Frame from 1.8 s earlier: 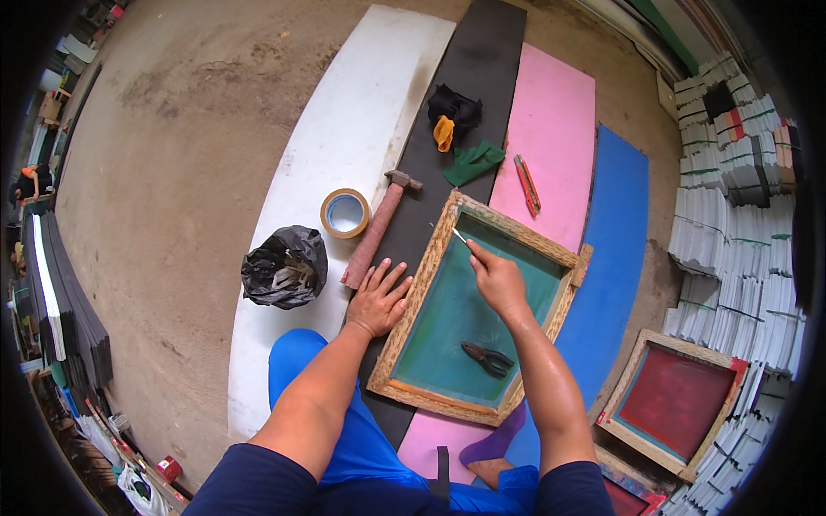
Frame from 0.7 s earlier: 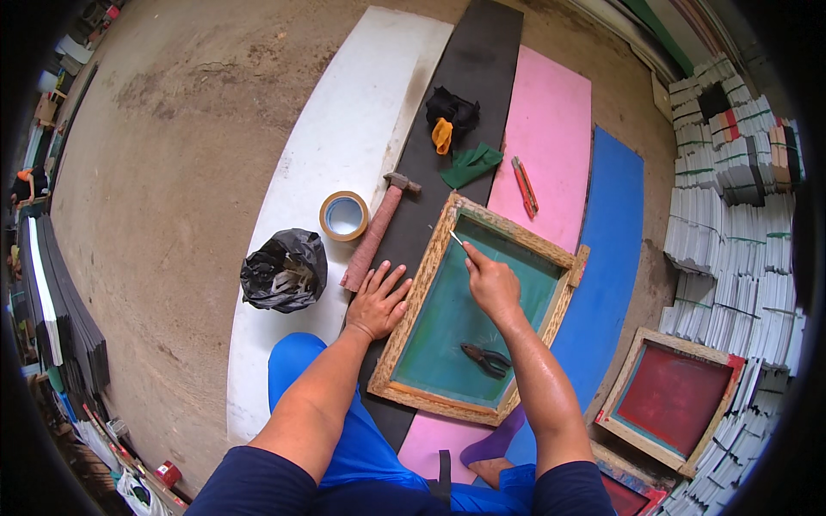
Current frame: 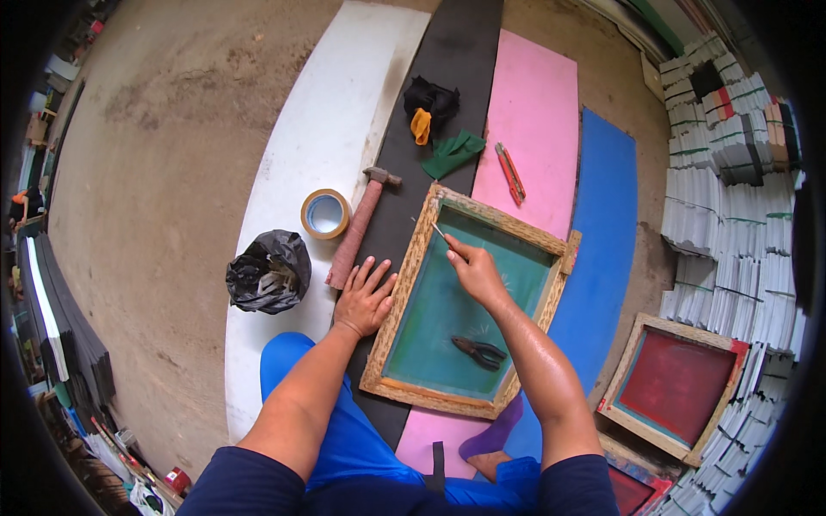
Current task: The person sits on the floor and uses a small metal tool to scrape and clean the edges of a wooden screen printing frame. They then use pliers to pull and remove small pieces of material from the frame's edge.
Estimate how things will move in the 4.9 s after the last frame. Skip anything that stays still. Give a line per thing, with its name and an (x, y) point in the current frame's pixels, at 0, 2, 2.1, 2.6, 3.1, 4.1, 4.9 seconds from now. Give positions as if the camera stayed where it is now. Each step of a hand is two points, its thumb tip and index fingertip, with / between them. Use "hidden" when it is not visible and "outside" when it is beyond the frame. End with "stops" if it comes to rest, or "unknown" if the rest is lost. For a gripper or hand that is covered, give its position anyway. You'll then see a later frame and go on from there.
small red-handled screwdriver: (445, 237) (446, 228) (449, 226) (445, 228) (452, 219) stops
right hand: (450, 252)/(447, 235) (454, 249)/(451, 230) (454, 242)/(452, 221) (450, 238)/(448, 220) (459, 234)/(456, 214) (457, 233)/(452, 216) (457, 224)/(449, 220)

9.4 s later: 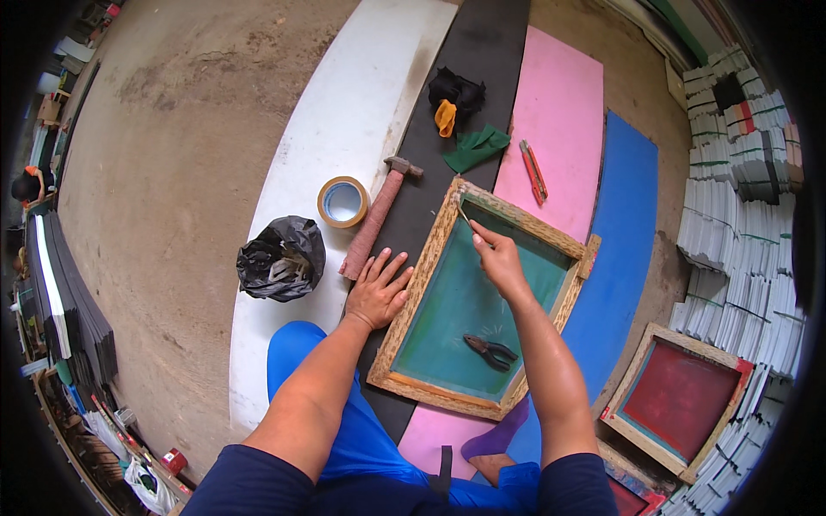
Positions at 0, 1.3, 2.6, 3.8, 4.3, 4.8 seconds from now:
small red-handled screwdriver: (471, 223) (464, 229) (465, 228) (467, 227) (508, 272) (537, 317)
right hand: (475, 233)/(473, 215) (468, 242)/(465, 222) (472, 245)/(469, 227) (473, 231)/(464, 224) (499, 287)/(515, 265) (532, 326)/(551, 316)

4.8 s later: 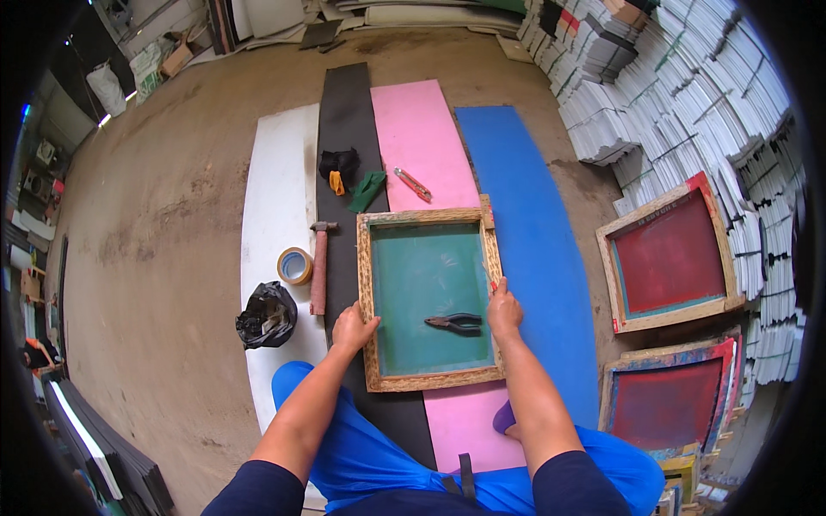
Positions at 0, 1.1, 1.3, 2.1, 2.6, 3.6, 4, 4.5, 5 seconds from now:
wooden screen printing frame with green mesh: (430, 297) (450, 270) (450, 267) (448, 280) (446, 282) (440, 280) (434, 288) stops
small red-handled screwdriver: (493, 286) (501, 218) (465, 215) (390, 179) (348, 171) (413, 195) (407, 237) (403, 300) (408, 301)
red utility knife: (413, 184) (413, 184) (413, 184) (409, 179) (374, 187) (344, 194) stops
orange cloth: (336, 182) (336, 182) (336, 182) (336, 182) (336, 182) (415, 206) (409, 246) (404, 256) (404, 256)
left hand: (377, 318)/(361, 306) (438, 340)/(424, 338) (412, 331)/(400, 304) (422, 334)/(428, 328) (426, 342)/(431, 337) (417, 348)/(423, 331) (403, 363)/(412, 340) (378, 351)/(375, 317) (380, 345)/(374, 312)
right hand: (492, 296)/(504, 280) (503, 229)/(502, 218) (470, 233)/(473, 219) (420, 191)/(423, 184) (374, 192)/(386, 190) (443, 211)/(446, 211) (432, 256)/(433, 243) (424, 294)/(431, 284) (424, 297)/(433, 284)

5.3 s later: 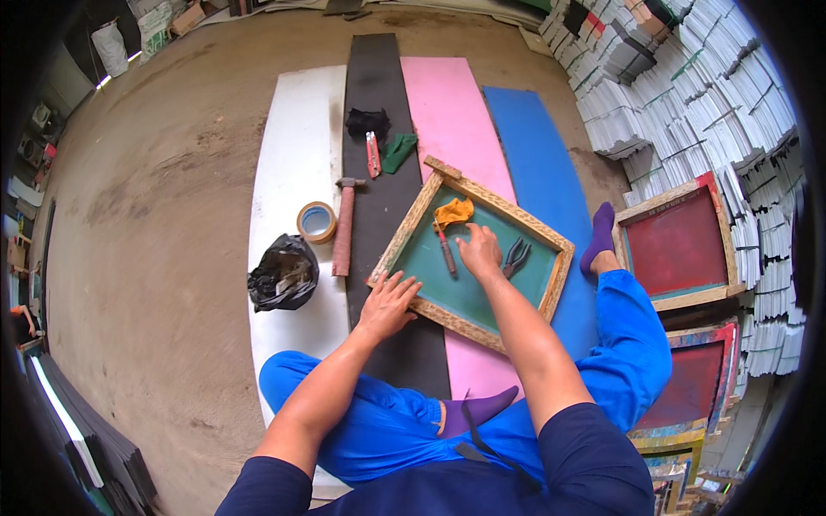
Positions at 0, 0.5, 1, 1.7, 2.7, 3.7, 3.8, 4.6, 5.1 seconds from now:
wooden screen printing frame with green mesh: (469, 259) (474, 266) (468, 246) (471, 243) (470, 235) stops
dark-handled pliers: (515, 259) (515, 259) (515, 259) (508, 242) (596, 293) (550, 315) (550, 314) (545, 311) (547, 319)
left hand: (412, 318)/(418, 283) (402, 318)/(407, 294) (422, 326)/(418, 306) (423, 318)/(420, 300) (417, 305)/(410, 279) (461, 308)/(464, 288) stops
right hand: (461, 244)/(471, 227) (527, 236)/(532, 219) (504, 191)/(497, 180) (507, 243)/(507, 235) (578, 281)/(569, 265) (535, 324)/(538, 317) (536, 324)/(539, 316) (529, 319)/(529, 324) (527, 316)/(528, 319)

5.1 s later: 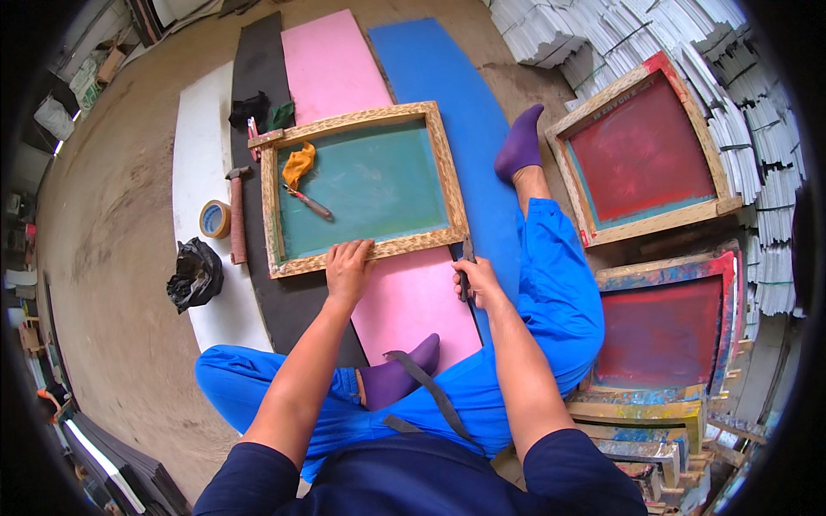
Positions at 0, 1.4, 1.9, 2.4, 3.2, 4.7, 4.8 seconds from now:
dark-handled pliers: (467, 266) (445, 270) (465, 262) (468, 255) (366, 300) (470, 254) (470, 255)
left hand: (374, 262)/(370, 241) (306, 290)/(299, 291) (340, 284)/(332, 279) (343, 288)/(336, 280) (342, 280)/(354, 286) (357, 283)/(350, 271) (357, 284)/(350, 272)
right hand: (455, 264)/(458, 266) (433, 263)/(434, 266) (456, 257)/(456, 260) (460, 258)/(461, 268) (373, 314)/(378, 311) (461, 266)/(469, 269) (462, 265)/(469, 268)

